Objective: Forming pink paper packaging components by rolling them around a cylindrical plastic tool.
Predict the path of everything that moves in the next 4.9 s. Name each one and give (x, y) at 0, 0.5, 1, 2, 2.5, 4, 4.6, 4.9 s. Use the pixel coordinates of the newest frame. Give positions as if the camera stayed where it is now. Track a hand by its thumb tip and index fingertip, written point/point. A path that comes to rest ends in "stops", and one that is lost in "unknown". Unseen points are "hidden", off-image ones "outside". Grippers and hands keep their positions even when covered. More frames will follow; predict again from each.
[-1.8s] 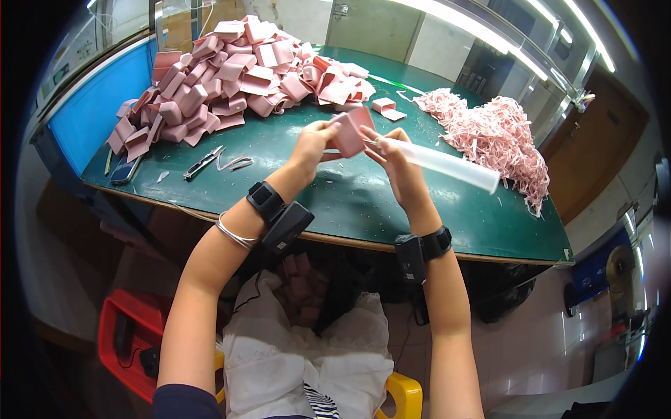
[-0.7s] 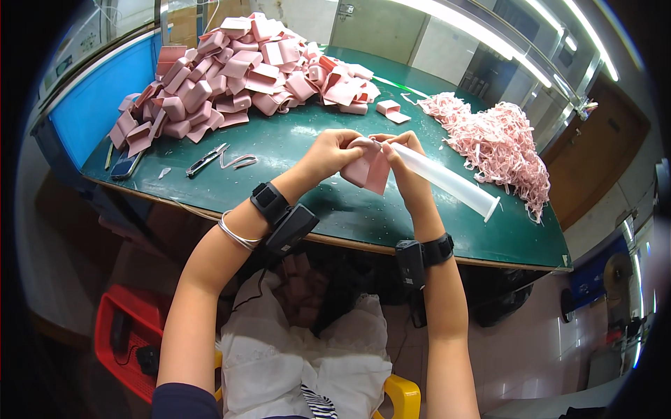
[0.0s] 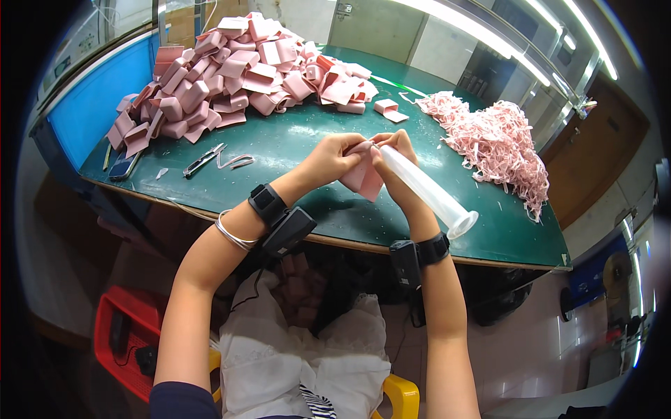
translucent plastic tube tool: (425, 189) (461, 166) (422, 173) (402, 158) (391, 159) (433, 174) (427, 158) (426, 162)
pink paper sleeve with flap: (362, 173) (347, 151) (334, 246) hidden hidden hidden hidden hidden
pink paper sleeve with flap: hidden hidden hidden hidden (339, 87) (364, 175) (346, 151) (344, 155)
left hand: (366, 156)/(373, 148) (338, 138)/(344, 133) (323, 233)/(331, 216) (360, 146)/(356, 142) (327, 106)/(333, 92) (366, 150)/(368, 130) (346, 130)/(335, 117) (344, 133)/(333, 119)
right hand: (377, 151)/(385, 148) (404, 138)/(403, 140) (392, 145)/(401, 139) (393, 138)/(406, 136) (389, 137)/(395, 140) (376, 150)/(370, 148) (371, 157)/(363, 160) (364, 163)/(358, 168)

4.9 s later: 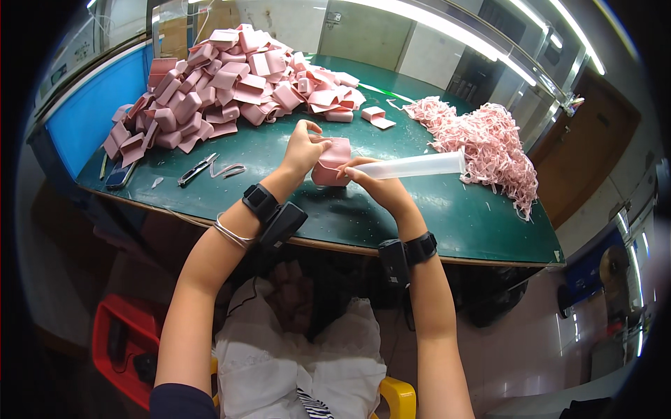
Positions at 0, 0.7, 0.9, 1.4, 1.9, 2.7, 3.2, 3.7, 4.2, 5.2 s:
translucent plastic tube tool: (411, 167) (404, 171) (398, 169) (382, 165) (440, 170) (437, 175) (430, 177) (433, 174) (399, 187) (410, 175)
pink paper sleeve with flap: (332, 162) (357, 154) (358, 154) (350, 152) (347, 150) (354, 170) (353, 173) (354, 172) (346, 183) (339, 156)
left hand: (332, 141)/(322, 128) (348, 154)/(340, 136) (349, 165)/(346, 139) (345, 164)/(341, 144) (339, 134)/(337, 124) (356, 149)/(354, 138) (357, 154)/(353, 143) (357, 154)/(352, 143) (352, 160)/(350, 153) (330, 137)/(329, 130)
right hand: (351, 169)/(346, 175) (356, 164)/(356, 167) (355, 165)/(358, 164) (352, 161)/(358, 160) (404, 139)/(382, 139) (382, 144)/(369, 148) (373, 147)/(366, 149) (375, 147)/(367, 148) (359, 162)/(359, 156) (381, 149)/(384, 147)

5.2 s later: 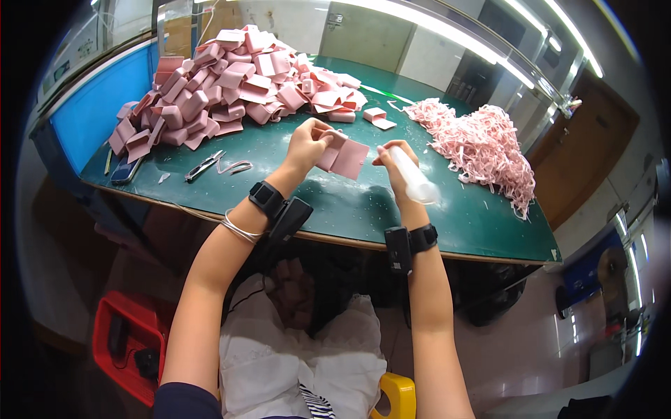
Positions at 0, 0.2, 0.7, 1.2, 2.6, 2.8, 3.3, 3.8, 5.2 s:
translucent plastic tube tool: (411, 174) (409, 175) (407, 169) (391, 171) (423, 188) (414, 189) (415, 177) (403, 173) (439, 149)
pink paper sleeve with flap: (343, 155) (332, 158) (299, 298) hidden hidden hidden hidden hidden hidden
pink paper sleeve with flap: (377, 117) (377, 117) (377, 117) (377, 117) (377, 117) (377, 115) (347, 143) (373, 159) (345, 137)
left hand: (334, 137)/(333, 130) (326, 139)/(324, 136) (300, 287)/(302, 278) (319, 287)/(319, 278) (355, 119)/(383, 119) (358, 114)/(374, 113) (329, 131)/(344, 130) (353, 164)/(370, 143) (342, 131)/(347, 122)
right hand: (383, 149)/(386, 147) (379, 151)/(389, 147) (373, 152)/(383, 146) (368, 153)/(376, 151) (403, 144)/(403, 148) (398, 144)/(397, 148) (394, 147)/(398, 150) (375, 154)/(387, 147) (395, 126)/(380, 129)

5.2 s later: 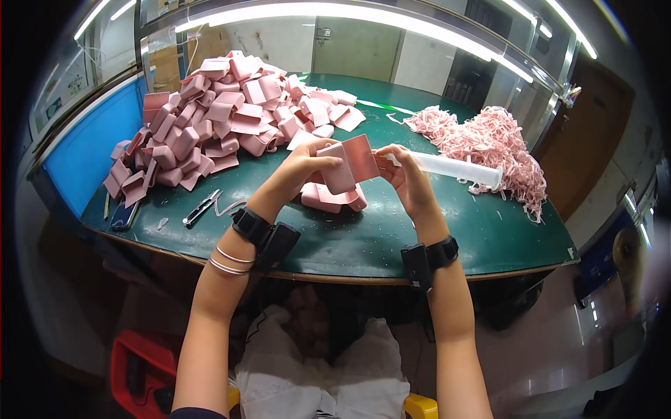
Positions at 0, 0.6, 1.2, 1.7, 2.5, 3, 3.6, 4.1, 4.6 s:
translucent plastic tube tool: (449, 168) (441, 173) (445, 174) (430, 171) (429, 179) (443, 174) (421, 196) (416, 199) (451, 179)
pink paper sleeve with flap: (347, 164) (352, 171) (347, 160) (352, 164) (351, 158) (361, 184) (349, 190) (348, 191) (336, 175)
left hand: (343, 160)/(348, 147) (346, 166)/(352, 154) (336, 151)/(342, 144) (350, 158)/(351, 149) (344, 150)/(345, 144) (360, 172)/(362, 164) (359, 172)/(354, 173) (357, 174)/(358, 174) (340, 157)/(340, 158)
right hand: (399, 148)/(383, 152) (380, 159)/(374, 160) (393, 150)/(379, 155) (370, 163)/(359, 169) (370, 158)/(360, 160) (383, 154)/(366, 160) (362, 172)/(357, 167) (357, 172)/(356, 167) (385, 159)/(376, 162)

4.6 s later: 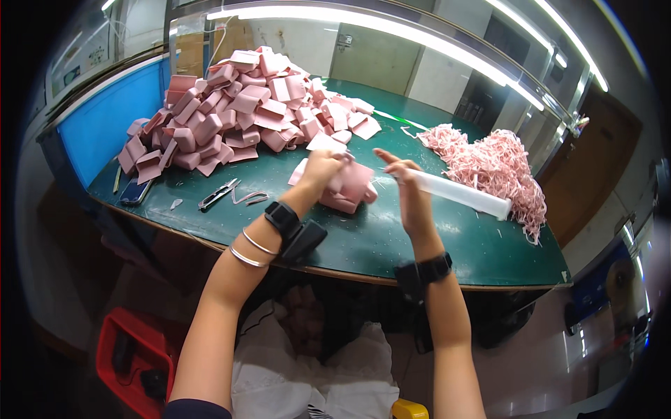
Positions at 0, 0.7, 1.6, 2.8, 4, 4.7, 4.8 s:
translucent plastic tube tool: (459, 193) (432, 191) (428, 202) (458, 202) (451, 208) (433, 209) (433, 210)
pink paper sleeve with flap: (349, 178) (321, 326) hidden hidden hidden hidden hidden
pink paper sleeve with flap: (365, 198) (365, 198) (365, 198) (378, 195) (351, 180) (359, 191) (359, 191)
left hand: (355, 161)/(355, 162) (334, 312)/(334, 299) (343, 323)/(342, 323) (381, 178)/(376, 179) (354, 163)/(353, 166) (355, 167)/(357, 170) (355, 168)/(357, 170)
right hand: (401, 167)/(391, 170) (398, 165)/(400, 166) (397, 179)/(400, 182) (406, 175)/(395, 178) (389, 188)/(383, 190) (373, 201)/(369, 204) (372, 202)/(369, 205)

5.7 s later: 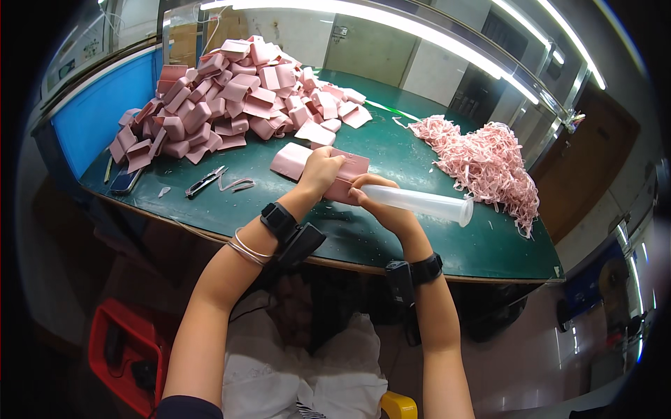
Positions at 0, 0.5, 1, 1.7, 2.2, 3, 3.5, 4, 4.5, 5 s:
translucent plastic tube tool: (417, 202) (413, 203) (451, 194) (447, 197) (428, 209) (458, 191) (447, 189) (437, 186) (427, 186) (418, 182)
pink paper sleeve with flap: (345, 176) (371, 166) (353, 150) (364, 184) (362, 189) (347, 165) (342, 221) hidden hidden hidden
left hand: (344, 156)/(346, 158) (367, 170)/(363, 150) (345, 143)/(340, 133) (369, 165)/(368, 157) (370, 165)/(370, 162) (341, 149)/(345, 144) (338, 203)/(343, 197) (292, 301)/(296, 290) (316, 322)/(317, 316) (337, 168)/(327, 158)
right hand: (357, 193)/(357, 191) (370, 178)/(372, 172) (412, 160)/(390, 161) (394, 164)/(380, 165) (380, 171)/(376, 167) (417, 162)/(398, 157) (401, 163)/(389, 163) (387, 163)/(378, 166) (376, 167)/(371, 170) (366, 175)/(366, 177)

